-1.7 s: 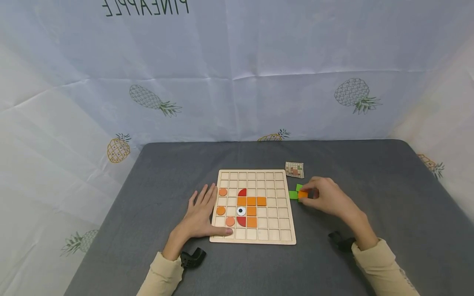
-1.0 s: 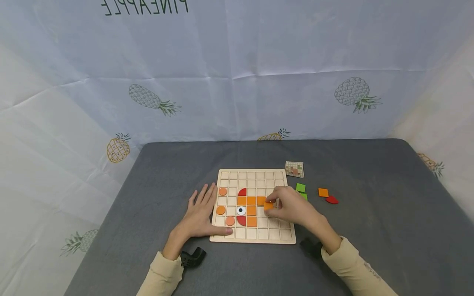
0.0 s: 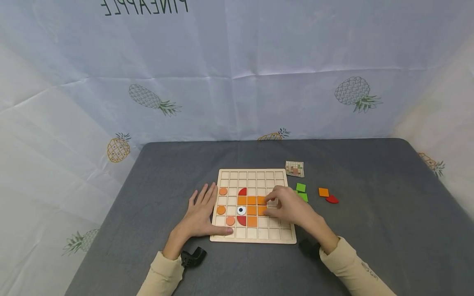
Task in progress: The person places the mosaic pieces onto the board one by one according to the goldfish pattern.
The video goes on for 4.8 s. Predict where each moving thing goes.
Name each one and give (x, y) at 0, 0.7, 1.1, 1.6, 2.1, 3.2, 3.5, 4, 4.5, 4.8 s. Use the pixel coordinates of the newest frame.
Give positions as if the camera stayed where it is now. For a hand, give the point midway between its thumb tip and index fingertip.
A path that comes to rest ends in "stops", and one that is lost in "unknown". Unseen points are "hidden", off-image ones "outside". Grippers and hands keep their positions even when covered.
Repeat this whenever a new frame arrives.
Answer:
orange square tile: (324, 192) (324, 192) (324, 192) (322, 193) (305, 193) (262, 220) stops
right hand: (265, 210) (311, 193) (320, 193) (320, 196) (301, 198) (258, 226) (259, 226) (286, 213) (314, 205) (327, 202)

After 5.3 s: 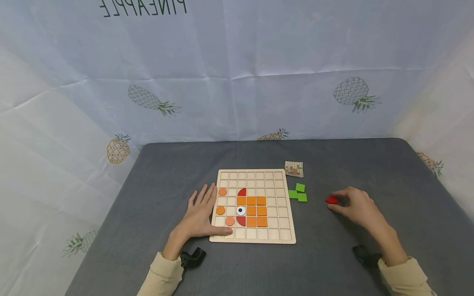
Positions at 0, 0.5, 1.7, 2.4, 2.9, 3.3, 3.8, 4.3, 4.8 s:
red quarter-circle tile: (332, 200) (332, 200) (310, 202) (281, 216) (274, 221) stops
right hand: (334, 204) (332, 203) (307, 207) (277, 224) (270, 228) (270, 227) (270, 223) (286, 204) (293, 196)

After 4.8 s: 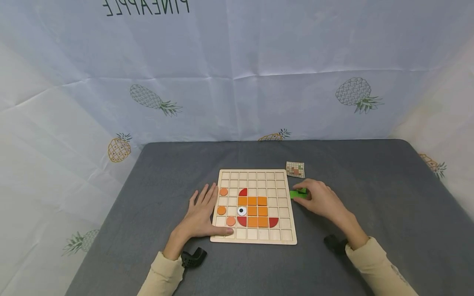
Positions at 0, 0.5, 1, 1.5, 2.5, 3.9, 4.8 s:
green square tile: (294, 194) (295, 195) (294, 193) (293, 192) (283, 190) (272, 193) (272, 193)
right hand: (294, 197) (293, 198) (293, 197) (291, 195) (281, 195) (282, 191) (301, 202)

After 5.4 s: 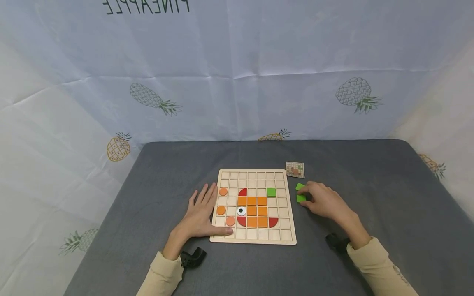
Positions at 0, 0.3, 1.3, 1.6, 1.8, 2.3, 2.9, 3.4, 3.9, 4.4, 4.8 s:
green square tile: (301, 199) (295, 194) (282, 192) stops
green square tile: (300, 187) (300, 187) (300, 187) (300, 187) (300, 187) (300, 187) (300, 187) (300, 187) (299, 187) (293, 183) (280, 180)
right hand: (299, 203) (293, 199) (280, 195) (279, 196) (279, 196) (285, 191) (297, 190) (299, 191) (299, 191) (291, 184) (278, 182)

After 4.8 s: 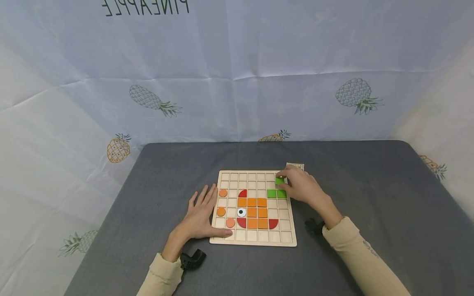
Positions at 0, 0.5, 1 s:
green square tile: (280, 181) (271, 183) (271, 185)

